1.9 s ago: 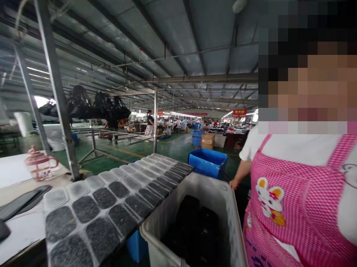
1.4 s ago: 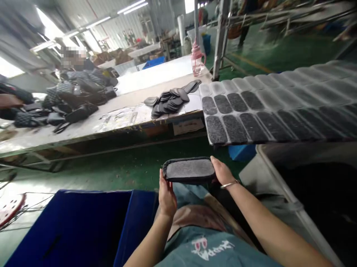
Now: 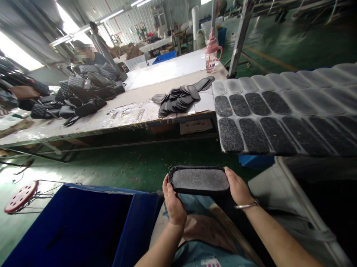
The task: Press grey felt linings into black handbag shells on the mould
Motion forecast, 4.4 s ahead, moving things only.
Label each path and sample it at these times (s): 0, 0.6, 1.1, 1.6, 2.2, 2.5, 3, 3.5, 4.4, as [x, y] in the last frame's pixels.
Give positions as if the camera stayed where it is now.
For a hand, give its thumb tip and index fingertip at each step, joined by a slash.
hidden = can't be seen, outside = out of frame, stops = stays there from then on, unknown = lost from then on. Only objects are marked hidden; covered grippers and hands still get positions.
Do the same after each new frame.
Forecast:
black handbag shell with grey felt base: [199, 180] [199, 180] [200, 182] [199, 180] [194, 178] [193, 178] [194, 178] [192, 177] [189, 178]
left hand: [167, 183]/[168, 175] [168, 183]/[169, 175] [168, 183]/[168, 176] [169, 186]/[168, 176] [173, 188]/[169, 175] [174, 188]/[169, 175] [172, 188]/[169, 175] [171, 188]/[167, 174] [173, 191]/[168, 176]

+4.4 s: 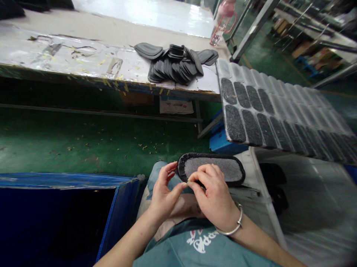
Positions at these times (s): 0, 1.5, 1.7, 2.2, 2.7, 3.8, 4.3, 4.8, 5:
left hand: [185, 183]/[176, 165] [188, 179]/[179, 163] [188, 178]/[179, 163] [188, 179]/[179, 163] [187, 179]/[179, 163] [191, 176]/[178, 161] [196, 177]/[180, 162] unknown
right hand: [193, 181]/[191, 184] [196, 178]/[196, 169] [198, 179]/[196, 170] [197, 179]/[198, 170] [198, 179]/[195, 171] [259, 183]/[250, 171] [246, 175]/[239, 160] [251, 173]/[235, 162] [245, 168]/[231, 163]

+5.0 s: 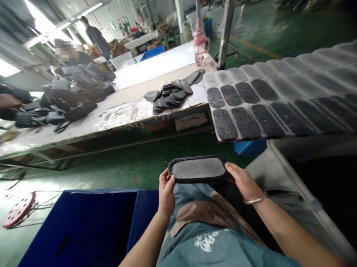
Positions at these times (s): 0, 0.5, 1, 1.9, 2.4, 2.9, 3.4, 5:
left hand: [172, 175]/[170, 168] [169, 170]/[170, 163] [170, 161]/[173, 162] [178, 158]/[177, 158] [177, 158]/[177, 158] [175, 158]/[177, 158] [186, 178]/[175, 156] [184, 154]/[184, 149]
right hand: [225, 163]/[219, 161] [225, 156]/[216, 154] [215, 151]/[207, 155] [224, 162]/[219, 155] [216, 157]/[213, 155] [220, 174]/[221, 154] [203, 178]/[226, 151] [221, 153]/[213, 146]

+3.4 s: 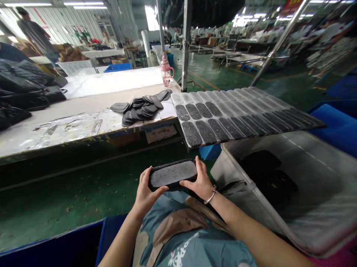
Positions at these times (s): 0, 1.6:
left hand: [166, 186]/[153, 166] [162, 163]/[161, 158]
right hand: [181, 182]/[197, 156] [194, 157]/[187, 153]

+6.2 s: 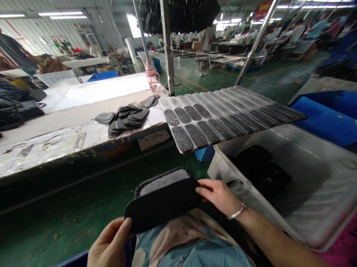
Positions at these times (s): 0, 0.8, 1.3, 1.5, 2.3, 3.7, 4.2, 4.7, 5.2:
black oval base panel: [163, 205] [169, 187] [166, 188] [166, 188] [164, 188] [166, 187] [166, 188] [165, 187] [163, 189]
right hand: [195, 190]/[194, 190] [188, 175]/[192, 177] [187, 177]/[193, 178] [186, 176]/[193, 177] [188, 175]/[191, 175] [187, 176]/[192, 176] [188, 174]/[192, 175] [188, 174]/[192, 174] [187, 175]/[189, 178]

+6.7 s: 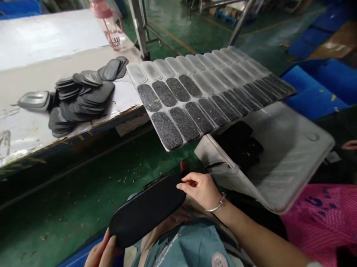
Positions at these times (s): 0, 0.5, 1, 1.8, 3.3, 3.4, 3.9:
right hand: [177, 185]/[180, 183] [181, 193]/[181, 182] [183, 187]/[182, 181] [175, 193]/[180, 186] [177, 191]/[177, 177] [179, 189]/[176, 172] [180, 190]/[172, 180]

